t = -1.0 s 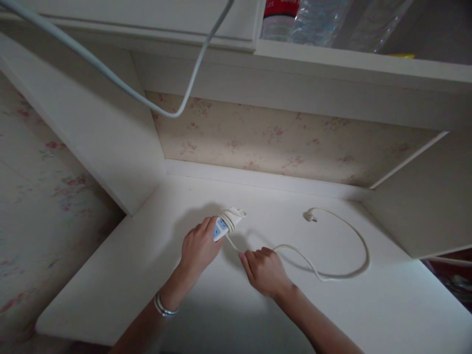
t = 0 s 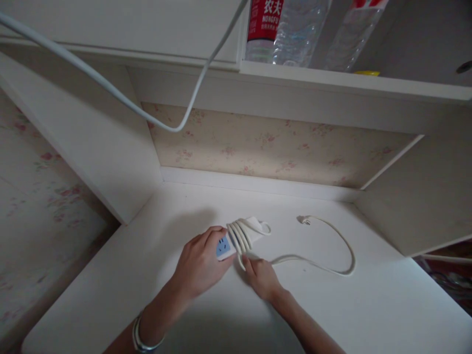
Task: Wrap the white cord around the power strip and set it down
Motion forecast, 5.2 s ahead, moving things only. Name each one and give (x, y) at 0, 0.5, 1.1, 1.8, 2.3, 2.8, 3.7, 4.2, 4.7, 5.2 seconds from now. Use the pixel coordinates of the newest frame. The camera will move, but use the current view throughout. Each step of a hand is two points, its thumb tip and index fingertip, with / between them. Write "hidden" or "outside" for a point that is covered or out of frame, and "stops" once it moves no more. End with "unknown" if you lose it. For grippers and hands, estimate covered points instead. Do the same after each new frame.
white power strip with cord: (236, 238) (246, 249) (237, 249) (255, 290) (270, 320) (241, 249) (241, 231) (271, 291) (256, 259) (244, 253)
left hand: (228, 252)/(228, 234) (237, 262)/(243, 251) (233, 261)/(232, 254) (242, 309)/(246, 288) (252, 340)/(260, 313) (233, 265)/(235, 252) (233, 246)/(234, 233) (259, 307)/(264, 290) (243, 274)/(243, 264) (240, 264)/(242, 258)
right hand: (239, 258)/(246, 270) (241, 261)/(251, 268) (221, 288)/(237, 297) (252, 227)/(256, 247) (253, 229)/(256, 250) unknown

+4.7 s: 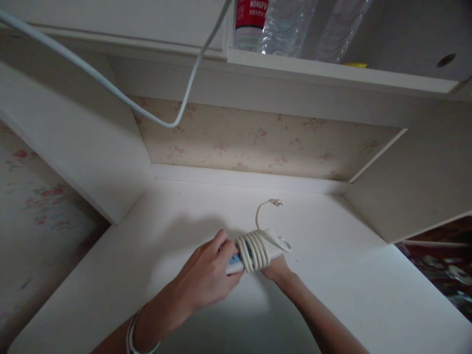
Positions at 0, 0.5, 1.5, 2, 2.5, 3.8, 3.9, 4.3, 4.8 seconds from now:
white power strip with cord: (249, 253) (236, 248) (232, 265) (258, 301) (231, 226) (238, 250) (233, 240) (228, 238) (233, 243)
left hand: (236, 267)/(236, 257) (234, 258)/(236, 252) (231, 282)/(235, 270) (240, 314)/(247, 300) (222, 243)/(223, 234) (228, 273)/(225, 256) (224, 259)/(222, 246) (224, 252)/(226, 244) (223, 265)/(233, 254)
right hand: (252, 243)/(252, 257) (244, 263)/(249, 273) (238, 270)/(244, 278) (241, 216)/(248, 226) (238, 235)/(240, 245) unknown

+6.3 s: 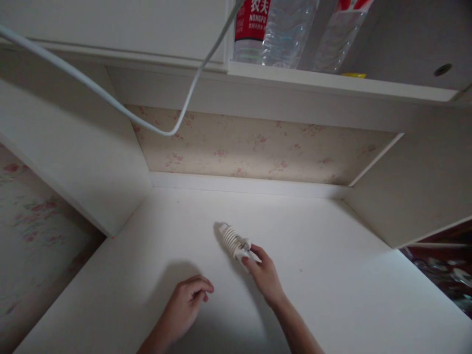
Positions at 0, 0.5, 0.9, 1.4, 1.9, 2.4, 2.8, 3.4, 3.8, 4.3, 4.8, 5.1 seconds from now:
white power strip with cord: (239, 246) (289, 225) (314, 215) (313, 216) (310, 207) stops
left hand: (204, 292)/(214, 297) (213, 285)/(222, 288) (212, 282)/(221, 284) (213, 274)/(222, 275) (218, 262)/(223, 263) (225, 256)/(221, 263) stops

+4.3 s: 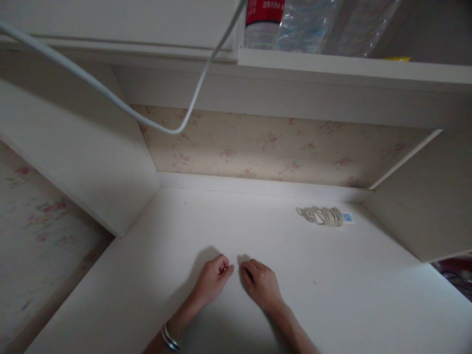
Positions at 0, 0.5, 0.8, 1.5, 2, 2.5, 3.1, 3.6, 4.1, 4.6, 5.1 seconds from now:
white power strip with cord: (331, 217) (331, 217) (331, 217) (334, 218) (332, 219) (297, 220) (232, 269) (210, 272) (204, 276) (209, 278) (235, 305)
left hand: (233, 266)/(228, 272) (232, 265)/(228, 272) (232, 265)/(228, 272) (232, 262)/(227, 270) (230, 261)/(226, 269) (254, 284)/(251, 288) (238, 281)/(230, 254) (220, 256)/(226, 252) (216, 254)/(221, 250) (213, 261)/(225, 261) (243, 285)/(246, 279)
right hand: (245, 269)/(241, 272) (245, 269)/(241, 271) (245, 269)/(241, 271) (326, 223)/(322, 211) (320, 219)/(318, 214) (293, 206)/(302, 208) (237, 225)/(239, 228) (240, 246)/(242, 235) (225, 293)/(222, 282) (256, 267)/(253, 262) (250, 252)/(245, 253)

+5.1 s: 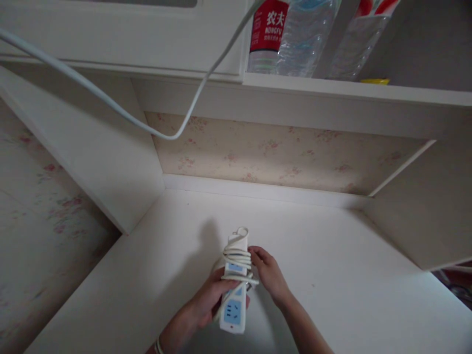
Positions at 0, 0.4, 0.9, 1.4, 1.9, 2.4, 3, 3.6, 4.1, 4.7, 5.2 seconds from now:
white power strip with cord: (236, 278) (239, 269) (253, 275) (271, 254) (272, 257) (260, 287) (264, 252) (272, 272) (280, 274) (281, 341) (281, 247)
left hand: (242, 280)/(246, 275) (242, 266)/(245, 261) (228, 275)/(228, 285) (215, 258)/(210, 269) (204, 236)/(200, 246) (190, 208)/(191, 213) (217, 237)/(223, 228) (225, 237)/(230, 238) (211, 222)/(213, 222) unknown
right hand: (250, 251)/(245, 252) (240, 286)/(235, 278) (257, 284)/(250, 276) (274, 264)/(267, 257) (282, 274)/(269, 262) (277, 303)/(262, 287) (273, 266)/(264, 251) (287, 291)/(270, 269) (295, 294)/(277, 274) outside/(282, 330) (289, 260)/(281, 253)

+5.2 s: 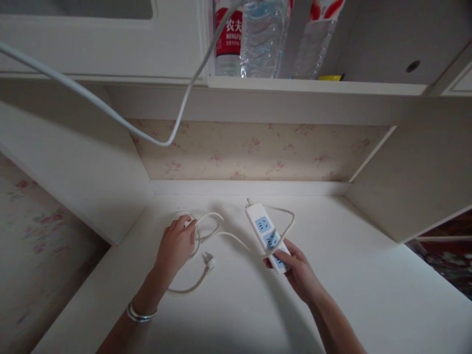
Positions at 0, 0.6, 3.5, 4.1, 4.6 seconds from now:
white power strip with cord: (268, 237) (254, 258) (140, 254) (139, 241) (138, 234)
left hand: (193, 229)/(198, 222) (230, 253)/(231, 239) (152, 239)/(155, 242) unknown
right hand: (274, 248)/(268, 242) (260, 263)/(254, 258) (338, 192)/(342, 199) unknown

